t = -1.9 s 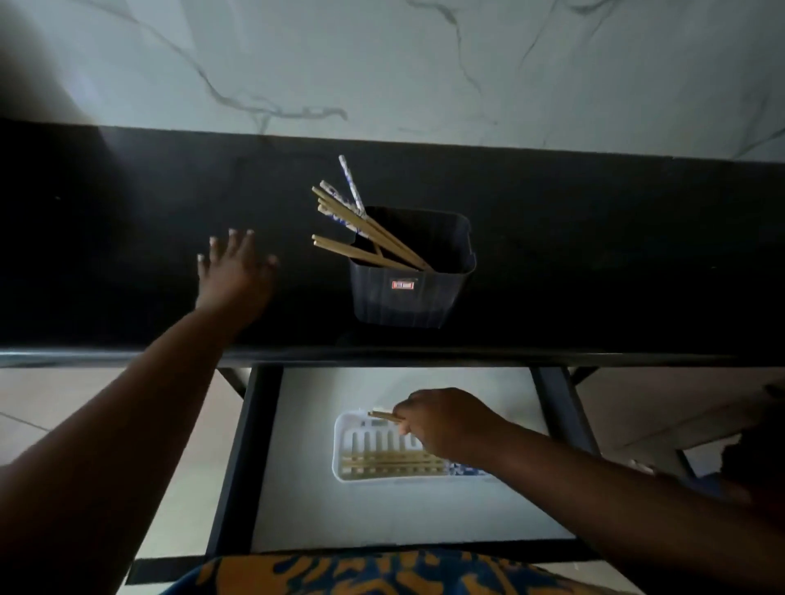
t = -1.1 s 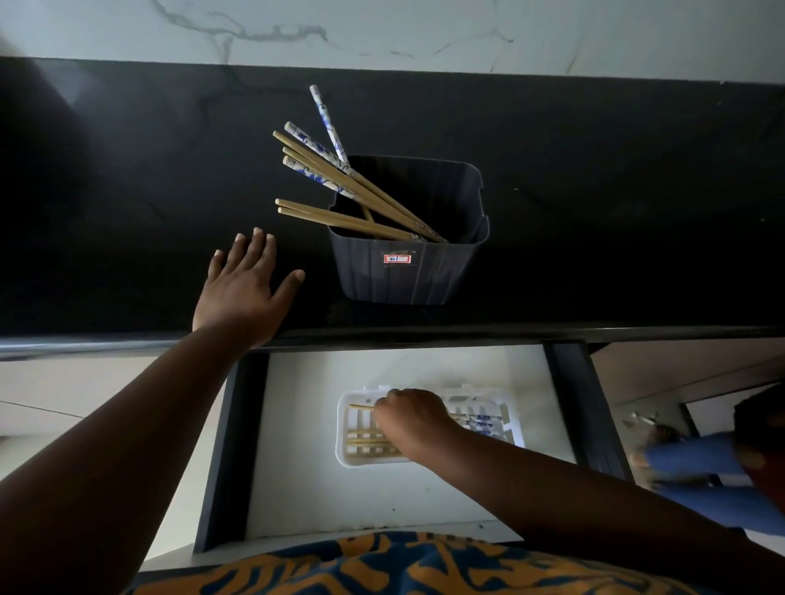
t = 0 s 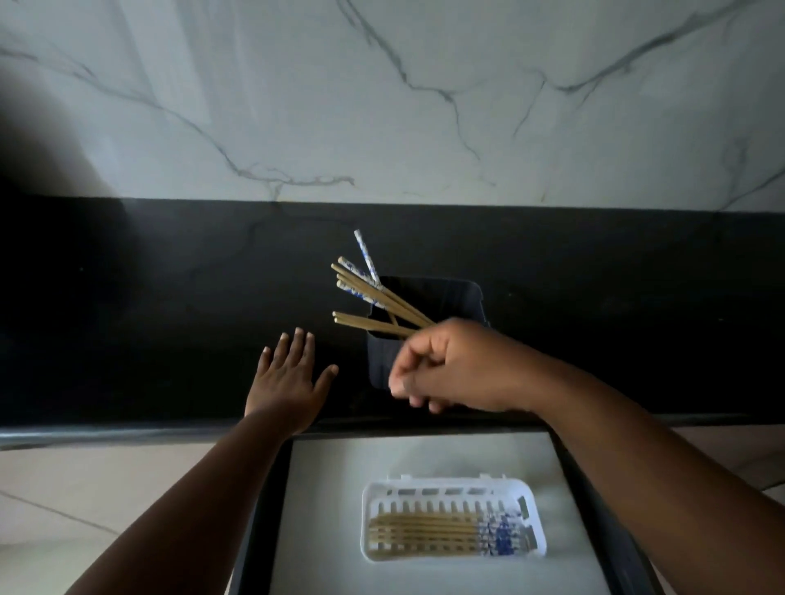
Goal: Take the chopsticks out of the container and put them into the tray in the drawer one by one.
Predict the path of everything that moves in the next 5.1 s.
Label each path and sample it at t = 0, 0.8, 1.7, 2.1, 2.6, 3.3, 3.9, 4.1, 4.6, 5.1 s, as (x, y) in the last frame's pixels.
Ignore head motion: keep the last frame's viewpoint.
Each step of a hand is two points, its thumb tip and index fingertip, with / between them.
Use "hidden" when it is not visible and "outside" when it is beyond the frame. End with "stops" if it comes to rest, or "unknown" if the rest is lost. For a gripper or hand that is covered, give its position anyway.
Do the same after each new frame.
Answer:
pair of wooden chopsticks with blue-white ends: (385, 328) (387, 326) (533, 230) (488, 445) (494, 460) (448, 483) (443, 492) (446, 493) (456, 505) hidden
right hand: (393, 387)/(396, 390) (352, 317)/(354, 315) (574, 146)/(569, 128) (462, 411)/(457, 404) (481, 430)/(475, 427) (430, 477)/(428, 479) (406, 499)/(388, 491) (409, 502)/(392, 503) (417, 506)/(403, 493) (444, 511)/(429, 501)

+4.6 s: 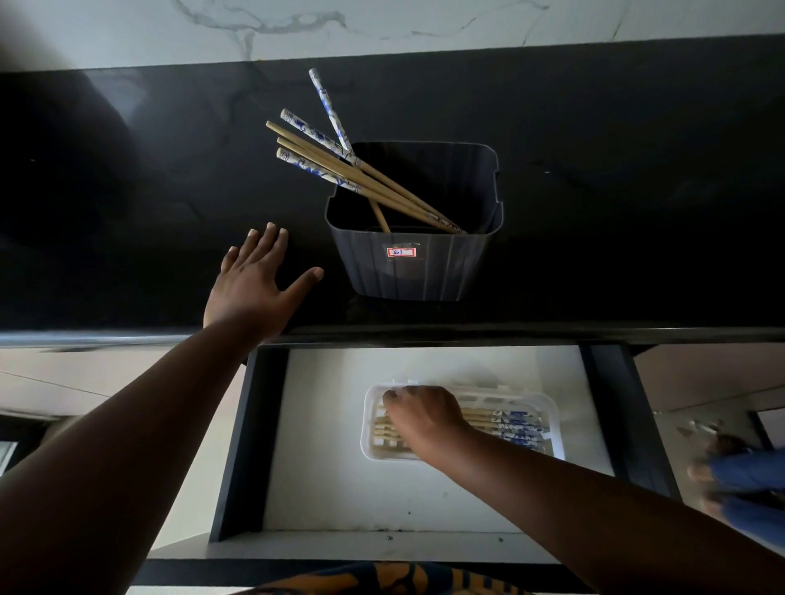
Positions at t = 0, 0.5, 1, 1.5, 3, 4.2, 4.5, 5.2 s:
pair of wooden chopsticks with blue-white ends: (364, 191) (364, 191) (364, 191) (365, 188) outside (398, 82) (403, 97) (456, 408)
left hand: (316, 269)/(283, 223) (316, 269)/(282, 222) (315, 265)/(280, 219) (313, 264)/(277, 217) outside/(399, 19) (399, 47)/(422, 54) (383, 92)/(390, 115) (319, 271)/(298, 224)
right hand: (415, 415)/(402, 401) (444, 422)/(429, 410) (384, 194)/(371, 189) (349, 185)/(367, 178) unknown

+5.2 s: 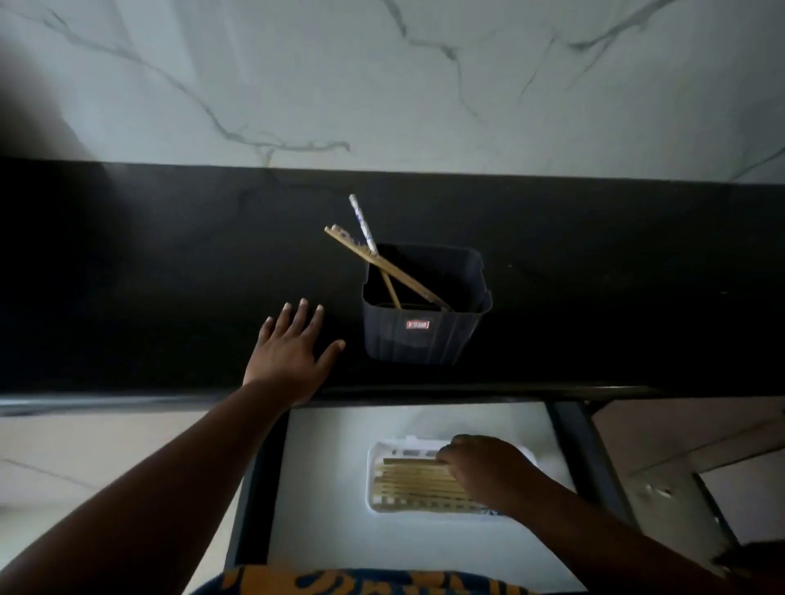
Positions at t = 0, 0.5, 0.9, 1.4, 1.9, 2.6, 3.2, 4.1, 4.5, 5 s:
pair of wooden chopsticks with blue-white ends: (390, 267) (390, 267) (390, 267) (390, 267) (391, 268) (416, 236) (579, 204) (539, 239) (467, 155) (373, 223)
left hand: (339, 339)/(319, 300) (339, 340)/(319, 302) (340, 340)/(319, 302) (340, 339)/(319, 301) (338, 337)/(318, 299) (342, 337)/(319, 297) (403, 212)/(397, 164) (587, 83)/(560, 119) (429, 51)/(438, 71) (381, 40)/(405, 61)
right hand: (454, 465)/(444, 464) (451, 472)/(433, 461) (453, 475)/(433, 446) (439, 456)/(433, 445) (397, 270)/(400, 262) (405, 237)/(423, 246) (588, 167)/(573, 172) (532, 197)/(527, 202) (496, 98)/(482, 92) (399, 221)/(364, 205)

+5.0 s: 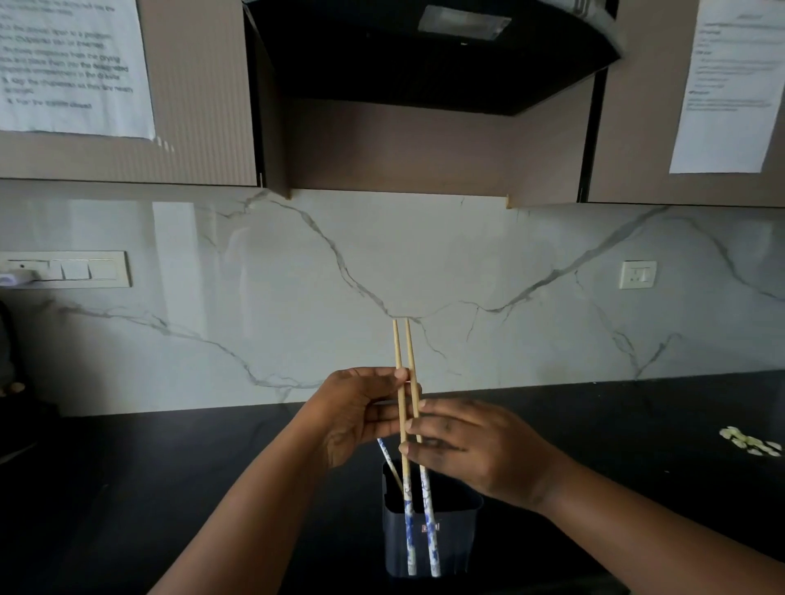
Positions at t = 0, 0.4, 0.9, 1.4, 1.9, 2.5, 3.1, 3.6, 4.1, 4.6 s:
pair of wooden chopsticks with blue-white ends: (412, 448) (404, 455) (419, 448) outside outside outside outside hidden hidden hidden
single wooden chopstick with blue-white end: (394, 471) (394, 471) (394, 471) (394, 471) (394, 471) (394, 471) (396, 469) (410, 445) (446, 392) (436, 385)
left hand: (408, 374)/(417, 380) (402, 385)/(411, 381) (409, 393)/(416, 394) (352, 521)/(333, 518) (354, 548)/(324, 520) (356, 548)/(325, 520) (355, 544)/(324, 517) (356, 541)/(324, 514) (397, 452)/(382, 401) (434, 364)/(439, 363)
right hand: (423, 445)/(405, 439) (418, 440)/(385, 435) (418, 475)/(418, 470) outside outside outside (399, 484)/(405, 483) (407, 447)/(409, 449) (451, 379)/(449, 384) (455, 392)/(462, 415)

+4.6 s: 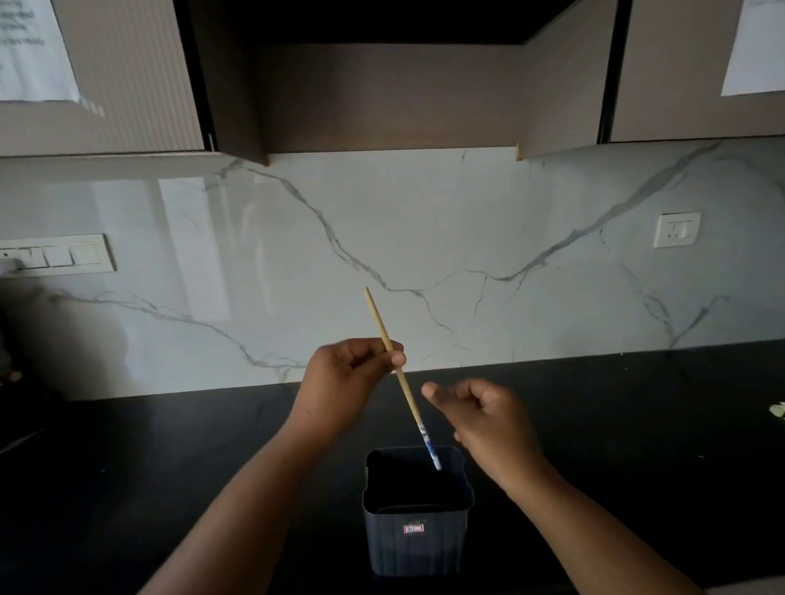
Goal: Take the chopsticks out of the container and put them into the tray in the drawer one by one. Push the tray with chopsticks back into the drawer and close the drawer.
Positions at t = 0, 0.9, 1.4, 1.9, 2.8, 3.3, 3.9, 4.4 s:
single wooden chopstick with blue-white end: (402, 379) outside outside hidden hidden hidden hidden hidden
dark grey ribbed plastic container: (417, 512) (417, 512) (417, 512) (417, 512) (417, 512) (417, 512) (417, 508) (417, 455)
left hand: (401, 353)/(405, 353) (339, 504)/(326, 481) (350, 555)/(328, 519) outside outside outside (350, 486)/(363, 480) (387, 421)/(370, 426)
right hand: (427, 386)/(438, 411) outside outside outside outside outside (472, 494)/(465, 488) (454, 423)/(461, 422)

